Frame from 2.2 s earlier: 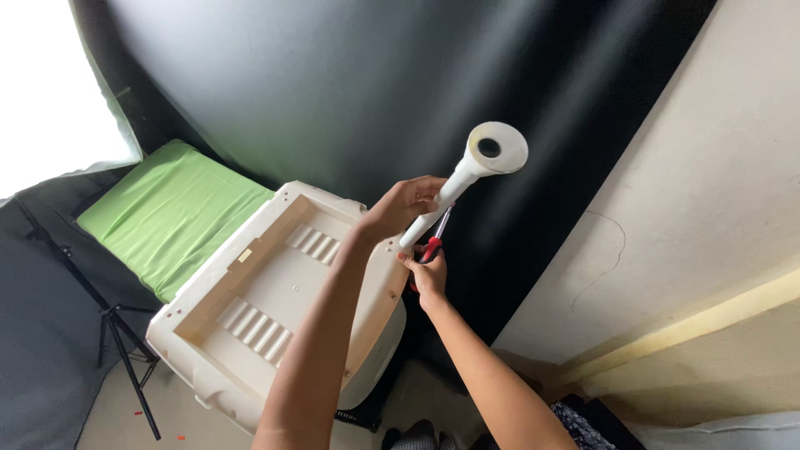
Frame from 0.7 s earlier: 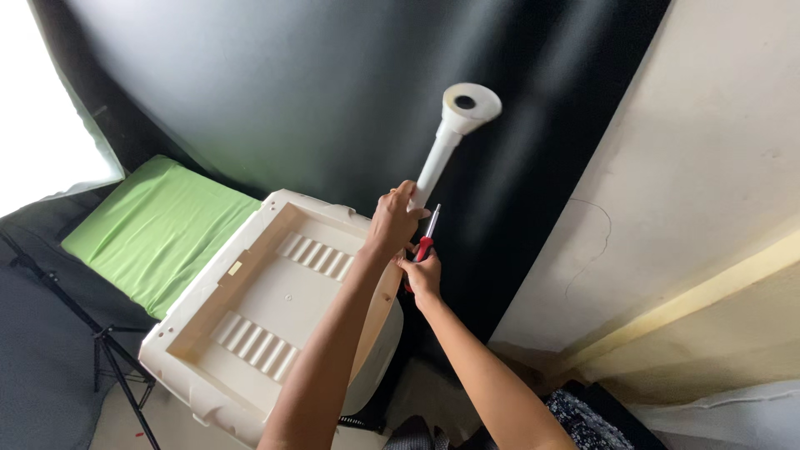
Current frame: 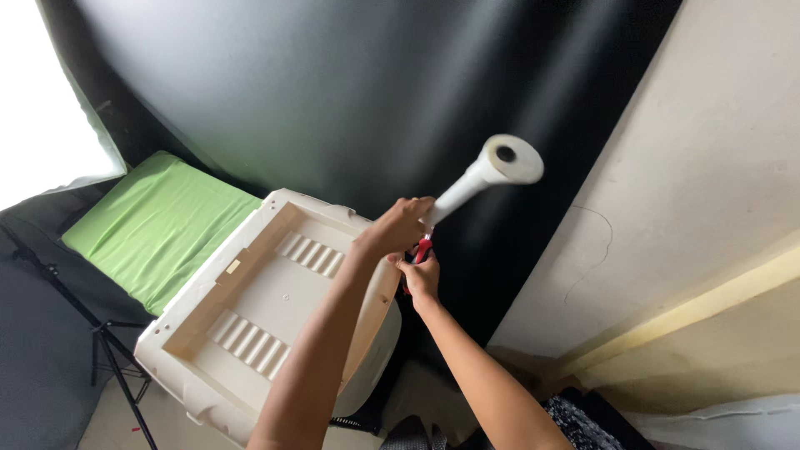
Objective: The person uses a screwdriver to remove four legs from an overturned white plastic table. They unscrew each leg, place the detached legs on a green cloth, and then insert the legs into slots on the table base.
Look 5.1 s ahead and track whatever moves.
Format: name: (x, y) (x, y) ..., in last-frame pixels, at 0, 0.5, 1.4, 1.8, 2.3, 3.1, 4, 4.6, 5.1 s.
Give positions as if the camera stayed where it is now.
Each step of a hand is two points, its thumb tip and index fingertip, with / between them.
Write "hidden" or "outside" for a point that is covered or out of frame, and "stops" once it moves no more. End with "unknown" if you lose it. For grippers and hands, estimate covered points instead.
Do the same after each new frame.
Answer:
white leg tube: (441, 209) (429, 188) (443, 200) (444, 209) (444, 196) (431, 204) (428, 187) (436, 202) (450, 150)
white cone-shaped foot: (509, 161) (475, 117) (495, 137) (503, 150) (497, 127) (462, 139) (464, 107) (488, 141) (557, 37)
left hand: (424, 229)/(427, 216) (430, 217)/(419, 192) (445, 216)/(433, 196) (447, 227)/(435, 203) (450, 217)/(432, 195) (448, 203)/(427, 203) (423, 224)/(415, 205) (431, 227)/(427, 206) (454, 163)/(439, 158)

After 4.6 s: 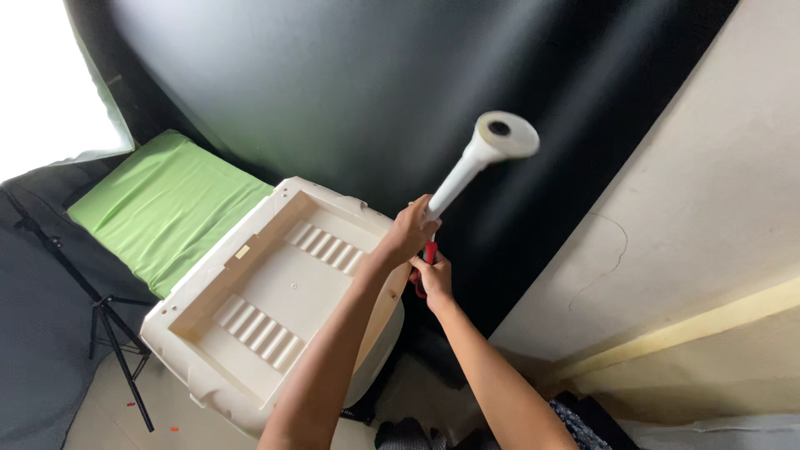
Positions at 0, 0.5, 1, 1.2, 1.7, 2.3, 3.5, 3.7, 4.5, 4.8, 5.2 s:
red and black screwdriver: (430, 254) (424, 254) (432, 257) (421, 261) (252, 288) (129, 271) (204, 189) (218, 185) (158, 156) stops
white leg tube: (446, 195) (465, 144) (385, 166) (329, 190) (152, 243) (92, 267) (192, 198) (197, 194) (202, 203) (175, 197) (178, 205)
white cone-shaped foot: (504, 138) (585, 35) (397, 36) (289, 56) (27, 130) (25, 162) (211, 126) (225, 123) (239, 158) (226, 133) (261, 138)
left hand: (439, 220)/(436, 199) (469, 156)/(454, 150) (404, 171)/(392, 171) (359, 180)/(345, 187) (192, 213)/(185, 217) (108, 237)/(107, 235) (206, 185)/(215, 186) (212, 179)/(221, 180) (203, 197)/(202, 207) (185, 168)/(190, 182) (198, 182)/(207, 195)
right hand: (408, 251)/(412, 250) (409, 250)/(409, 246) (407, 255)/(415, 246) (403, 262)/(408, 257) (283, 278)/(283, 266) (163, 265)/(163, 266) (227, 207)/(242, 200) (240, 210)/(247, 206) (258, 154)/(270, 163) (258, 138)/(267, 146) (272, 135)/(285, 143)

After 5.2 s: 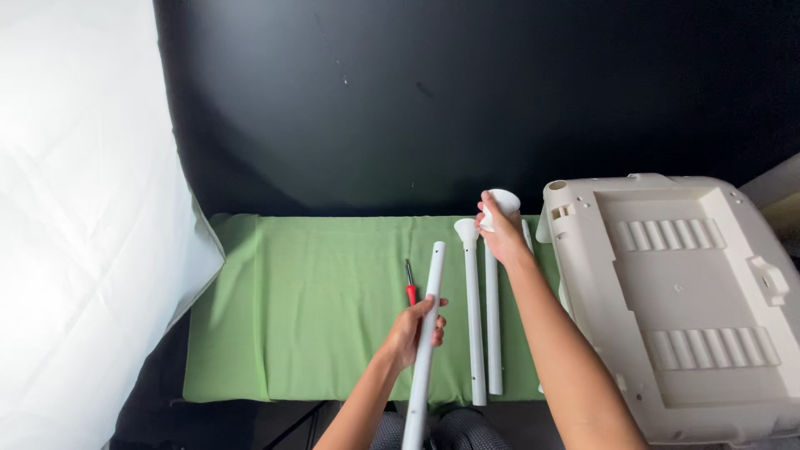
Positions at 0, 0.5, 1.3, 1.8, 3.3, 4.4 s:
white leg tube: (425, 340) (452, 308) (458, 301) stops
white leg tube: (474, 319) (474, 319) (474, 319) (477, 316) (452, 318) (442, 329)
white cone-shaped foot: (500, 206) (488, 281) (342, 277) (328, 291) (348, 288) (348, 288)
white cone-shaped foot: (468, 230) (468, 230) (468, 230) (470, 228) (418, 230) (368, 264)
left hand: (429, 299)/(443, 306) (461, 290)/(444, 280) (350, 289)/(335, 281) (332, 294)/(319, 285) (433, 229)/(428, 233) (366, 271)/(360, 259)
right hand: (487, 197)/(489, 200) (478, 279)/(479, 275) (399, 293)/(409, 283) (457, 300)/(470, 285) (429, 292)/(441, 295) (432, 300)/(450, 291)

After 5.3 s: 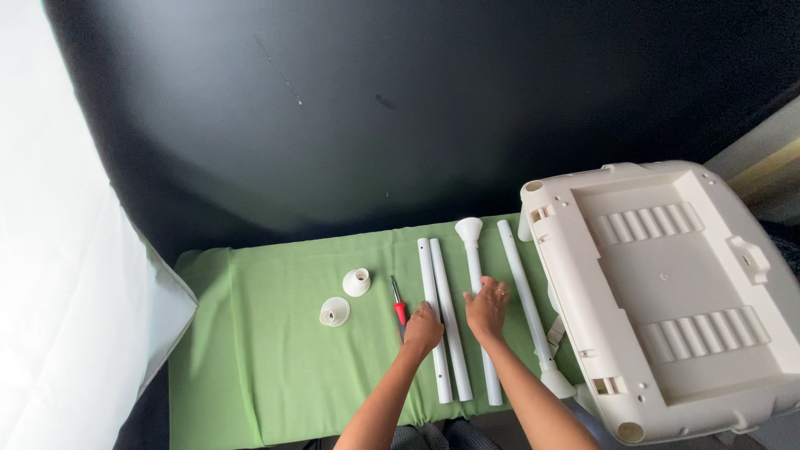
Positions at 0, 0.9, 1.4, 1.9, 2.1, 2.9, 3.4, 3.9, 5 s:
white leg tube: (484, 318) (440, 309) (439, 328) (481, 311) (477, 315) (467, 316) stops
white leg tube: (525, 295) (525, 295) (525, 295) (525, 295) (525, 295) (502, 284) (479, 241) (451, 231) (601, 283)
white cone-shaped foot: (469, 230) (367, 232) (306, 231) (304, 279) (306, 288) (304, 297) stops
white cone-shaped foot: (556, 384) (556, 384) (556, 384) (556, 384) (556, 384) (511, 376) (451, 348) (383, 325) (382, 329)
left hand: (439, 324)/(425, 310) (382, 224)/(370, 228) (318, 225)/(294, 228) (301, 269)/(300, 277) (305, 280)/(304, 286) (422, 290)/(424, 269) (466, 339)/(458, 332) (395, 315)/(386, 311) (616, 314)/(601, 273)
right hand: (464, 294)/(482, 280) (420, 299)/(423, 289) (412, 315)/(422, 315) (464, 298)/(481, 286) (461, 301)/(475, 290) (492, 284)/(502, 278) (457, 248)/(468, 249) (442, 236)/(447, 245) (608, 265)/(603, 253)

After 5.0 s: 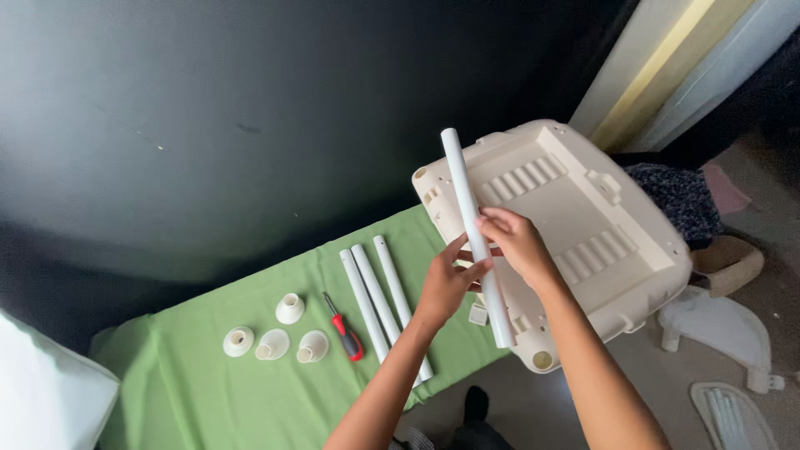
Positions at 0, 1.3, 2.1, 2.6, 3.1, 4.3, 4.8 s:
white leg tube: (384, 310) (384, 310) (384, 310) (376, 308) (383, 311) (519, 221) (531, 227)
white leg tube: (400, 304) (404, 292) (544, 218) (537, 233) (537, 232) (587, 216) (587, 216)
white leg tube: (476, 239) (525, 238) (555, 228) stops
left hand: (491, 261)/(477, 230) (405, 291)/(381, 284) (469, 234)/(459, 218) (381, 309)/(364, 292) (389, 315)/(368, 286) (497, 243)/(484, 214) (370, 314)/(357, 300)
right hand: (482, 222)/(479, 213) (499, 228)/(506, 216) (525, 221)/(524, 227) (511, 235)/(519, 236) (510, 235)/(517, 235) (514, 221)/(511, 219) (524, 229)/(530, 222)

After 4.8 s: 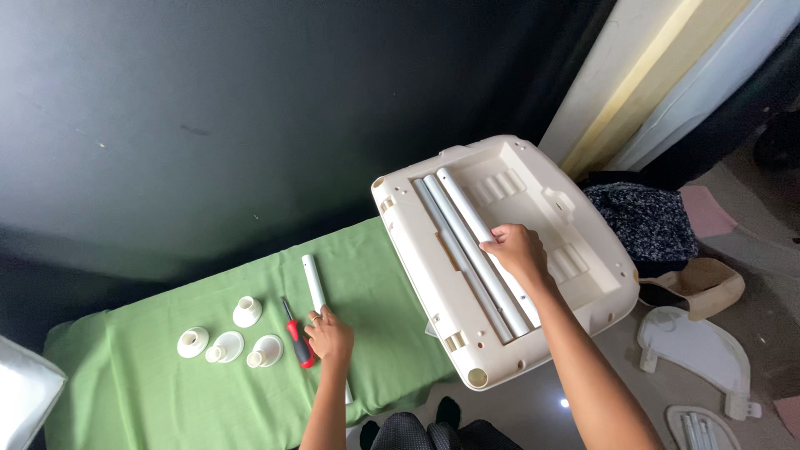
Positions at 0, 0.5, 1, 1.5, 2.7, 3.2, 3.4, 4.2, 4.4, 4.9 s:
white leg tube: (325, 328) (335, 319) (387, 235) (473, 220) (495, 244) (497, 243) stops
left hand: (334, 324)/(323, 309) (347, 320)/(315, 301) (401, 242)/(368, 216) (461, 260)/(415, 208) (443, 258)/(428, 226) (430, 253)/(422, 225) (393, 252)/(389, 229) (370, 255)/(370, 234) stops
right hand: (483, 246)/(492, 238) (485, 236)/(494, 239) (429, 236)/(426, 231) (471, 230)/(467, 218) (501, 247)/(507, 229) (496, 241)/(509, 220) (516, 237)/(523, 219) (565, 239)/(566, 223) (561, 240)/(562, 224) (528, 241)/(535, 223)

